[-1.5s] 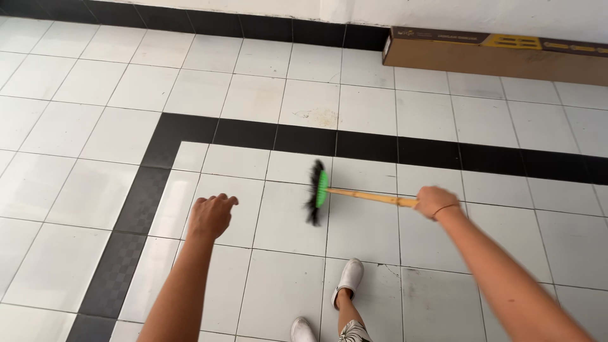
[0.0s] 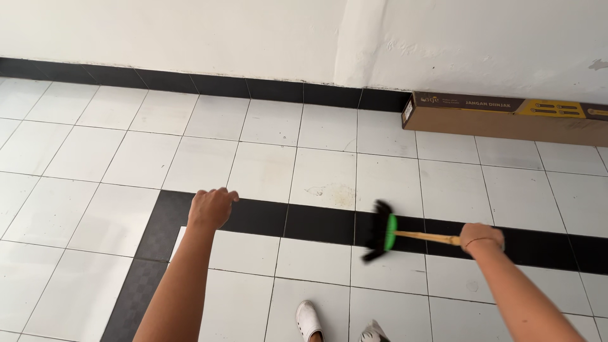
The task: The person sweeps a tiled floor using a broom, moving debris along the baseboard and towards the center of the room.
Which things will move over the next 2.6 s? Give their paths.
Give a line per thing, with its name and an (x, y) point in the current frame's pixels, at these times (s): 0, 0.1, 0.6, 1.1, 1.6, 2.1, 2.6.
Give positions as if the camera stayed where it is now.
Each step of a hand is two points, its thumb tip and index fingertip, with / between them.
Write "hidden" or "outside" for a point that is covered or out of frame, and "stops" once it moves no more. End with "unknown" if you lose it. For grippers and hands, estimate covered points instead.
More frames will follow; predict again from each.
broom with green head and bamboo handle: (410, 235) (422, 230) (311, 164) (426, 154) (434, 106) (484, 131) (472, 119)
left hand: (227, 202)/(235, 202) (223, 194)/(234, 193) (229, 169)/(236, 168) (281, 108)/(289, 106) (359, 63)/(366, 67) (385, 52)/(392, 58) (406, 35)/(413, 39)
right hand: (473, 240)/(472, 247) (477, 232)/(475, 238) (367, 179)/(374, 181) (473, 161)/(480, 167) (467, 143)/(471, 148) (532, 162)/(535, 164) (501, 147)/(504, 155)

